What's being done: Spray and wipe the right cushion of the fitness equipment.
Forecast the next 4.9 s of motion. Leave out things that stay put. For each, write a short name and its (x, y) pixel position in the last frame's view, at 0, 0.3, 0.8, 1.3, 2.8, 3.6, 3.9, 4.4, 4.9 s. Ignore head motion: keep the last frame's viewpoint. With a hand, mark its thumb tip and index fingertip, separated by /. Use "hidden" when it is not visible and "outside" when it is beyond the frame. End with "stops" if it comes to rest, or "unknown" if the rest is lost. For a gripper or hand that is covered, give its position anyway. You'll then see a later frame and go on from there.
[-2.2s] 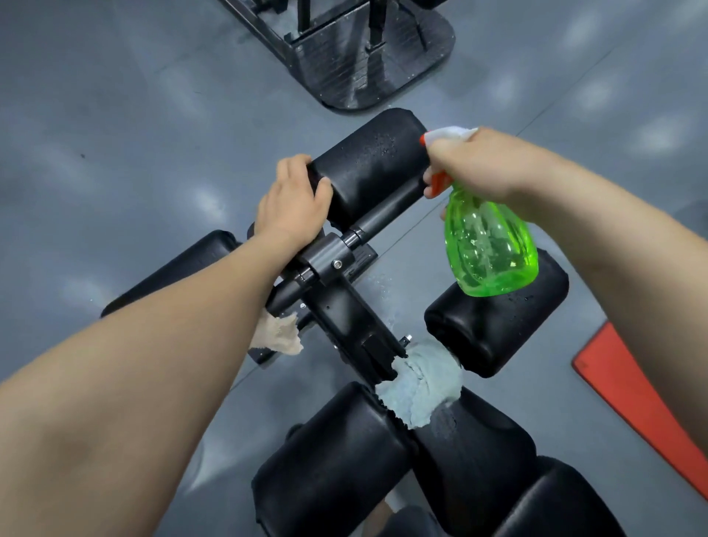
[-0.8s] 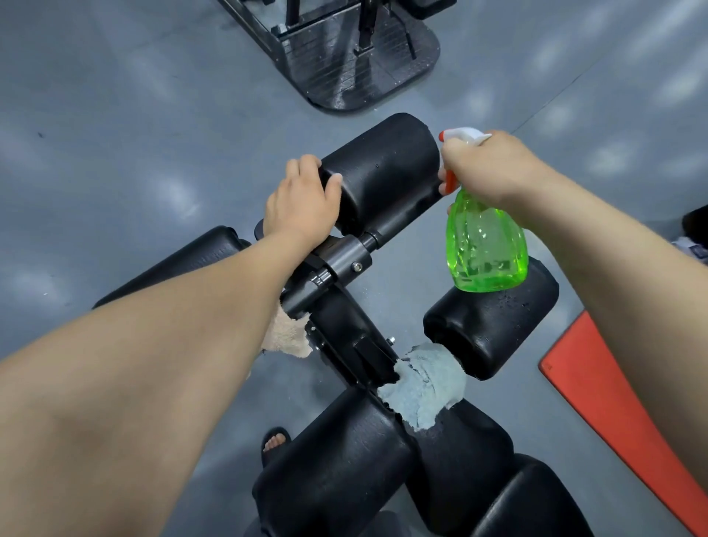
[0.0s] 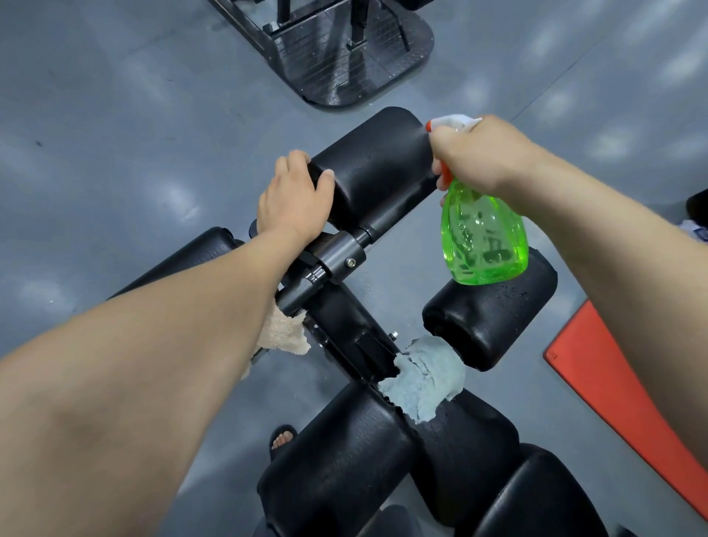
green spray bottle: (480, 221) (487, 223) (480, 229) (477, 232) (484, 356) (447, 428) stops
beige cloth: (283, 332) (283, 332) (283, 332) (283, 332) (283, 332) (283, 332) (283, 332) (283, 332) (257, 334)
left hand: (325, 171)/(308, 167) (322, 173)/(307, 166) (328, 178)/(308, 165) (325, 175)/(308, 165) (403, 288)/(418, 283) (443, 407)/(448, 378) (443, 408)/(449, 380) (318, 345)/(316, 324) (232, 360)/(243, 364)
right hand: (440, 137)/(428, 153) (443, 137)/(438, 163) (435, 144)/(431, 173) (433, 151)/(429, 182) (488, 294)/(491, 323) (479, 447)/(486, 454) (479, 457)/(483, 455) (466, 358)/(474, 378) (280, 335)/(283, 311)

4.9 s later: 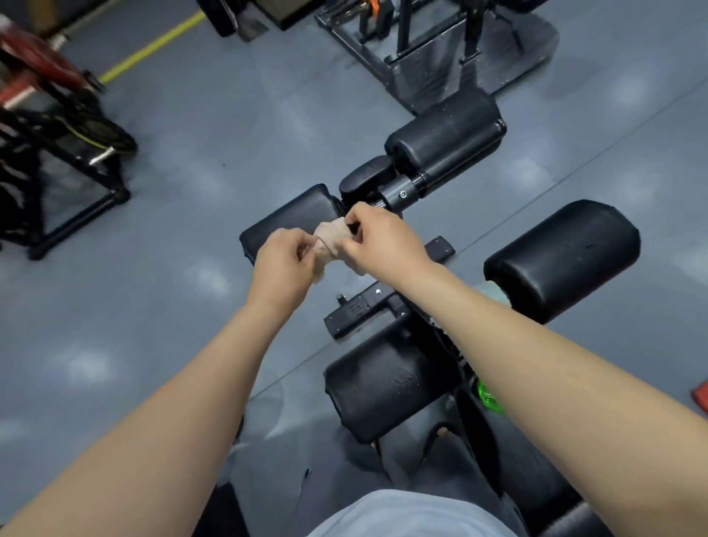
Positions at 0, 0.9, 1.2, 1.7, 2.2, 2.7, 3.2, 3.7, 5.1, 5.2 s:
beige cloth: (332, 240) (346, 199) (335, 181) (369, 142) (458, 92) (407, 138) (451, 102) (425, 118) (408, 130) (404, 134)
left hand: (313, 251)/(319, 255) (297, 169)/(301, 170) (306, 142)/(315, 161) (327, 116)/(338, 124) (396, 154)/(382, 141) (414, 153)/(389, 143) (421, 159)/(391, 132) (424, 162)/(394, 131) (415, 155)/(388, 134) (415, 156)/(389, 134)
right hand: (345, 236)/(349, 223) (361, 180)/(368, 175) (336, 141)/(341, 168) (370, 117)/(367, 121) (462, 80)/(453, 72) (421, 143)/(406, 143) (449, 102)/(450, 109) (423, 128)/(428, 141) (418, 125)/(409, 129) (415, 128)/(405, 132)

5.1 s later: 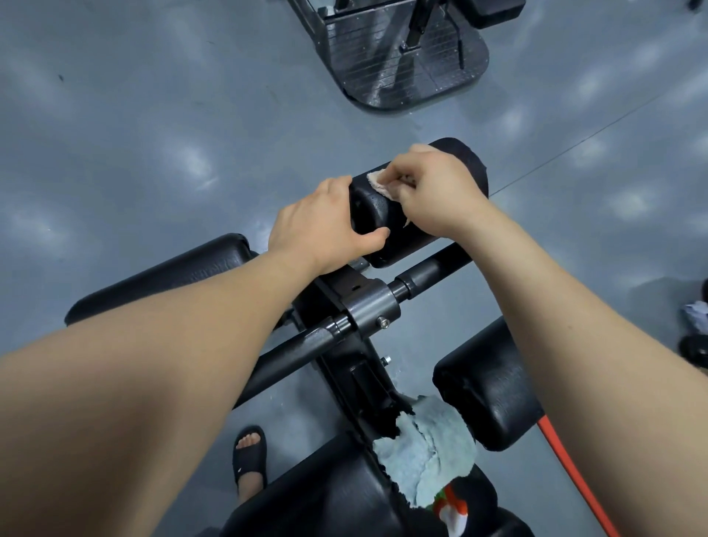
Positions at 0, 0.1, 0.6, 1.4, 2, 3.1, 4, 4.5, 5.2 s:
beige cloth: (381, 184) (375, 189) (382, 213) (435, 181) (467, 167) (419, 173) (393, 210) (407, 188) (381, 204)
left hand: (387, 228)/(350, 176) (388, 229)/(350, 177) (387, 242)/(351, 176) (389, 233)/(358, 185) (393, 235)/(360, 181) (393, 239)/(357, 179) (394, 244)/(356, 180) (389, 227)/(356, 177) (393, 242)/(353, 172)
right hand: (398, 183)/(382, 182) (393, 187)/(378, 186) (403, 214)/(389, 226) (446, 183)/(436, 161) (486, 174)/(485, 187) (419, 179)/(415, 183) (391, 201)/(399, 190) (406, 174)/(424, 168) (384, 196)/(389, 187)

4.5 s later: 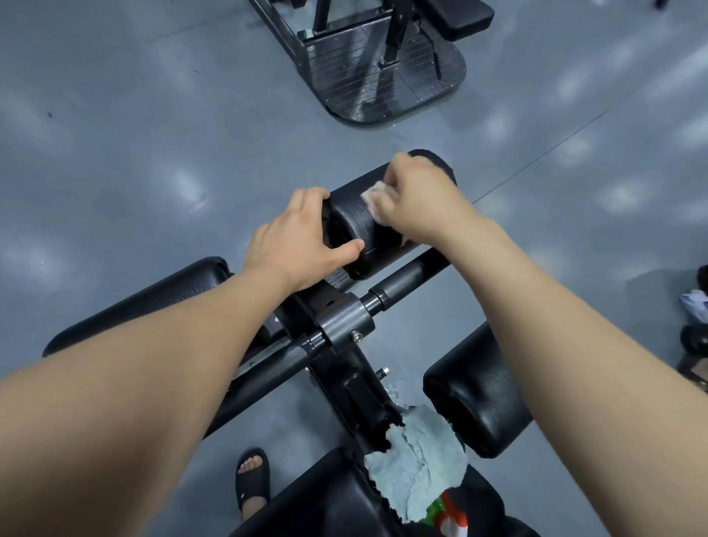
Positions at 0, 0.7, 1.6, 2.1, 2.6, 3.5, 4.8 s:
beige cloth: (377, 202) (352, 219) (425, 175) (407, 182) (354, 213) (406, 185) (382, 207)
left hand: (362, 241)/(327, 194) (367, 255)/(325, 190) (366, 254)/(327, 190) (368, 259)/(330, 197) (363, 251)/(325, 188) (362, 253)/(329, 194) (363, 237)/(327, 194)
right hand: (375, 189)/(393, 182) (354, 212)/(359, 202) (432, 165)/(441, 163) (413, 179)/(409, 180) (360, 211)/(355, 211) (411, 183)/(413, 187) (385, 202)/(383, 197)

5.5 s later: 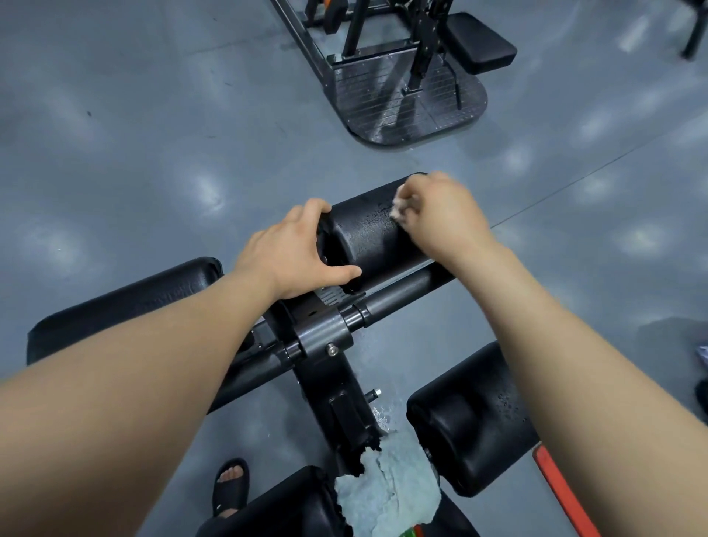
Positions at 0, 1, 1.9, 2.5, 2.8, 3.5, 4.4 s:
beige cloth: (399, 207) (343, 227) (419, 196) (432, 195) (352, 224) (349, 225) (366, 213)
right hand: (409, 208)/(401, 204) (355, 220)/(352, 220) (429, 193)/(423, 193) (451, 191)/(438, 190) (366, 224)/(352, 223) (358, 223)/(355, 219) (379, 218)/(369, 212)

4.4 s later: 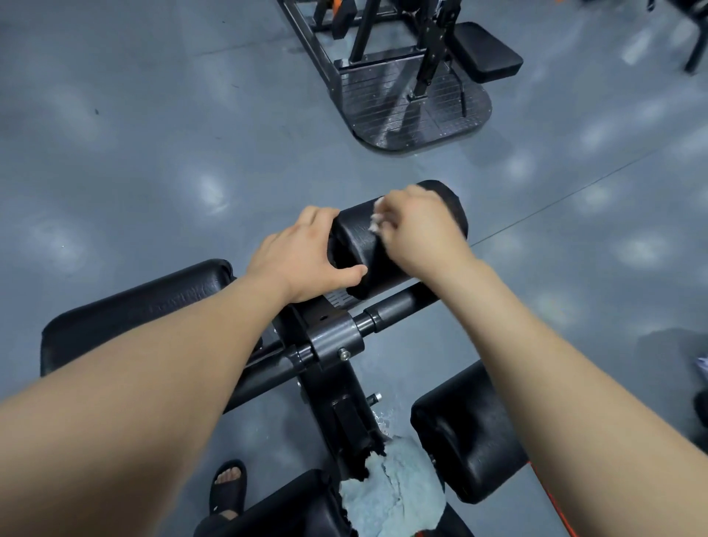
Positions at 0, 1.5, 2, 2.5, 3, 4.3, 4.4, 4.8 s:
beige cloth: (377, 219) (408, 209) (385, 217) (362, 230) (375, 220) (359, 233) (396, 221) (365, 228)
right hand: (390, 225)/(380, 219) (406, 205)/(420, 197) (384, 215)/(398, 206) (367, 226)/(367, 219) (381, 213)/(383, 220) (366, 224)/(370, 220) (402, 212)/(409, 206) (371, 220)/(375, 217)

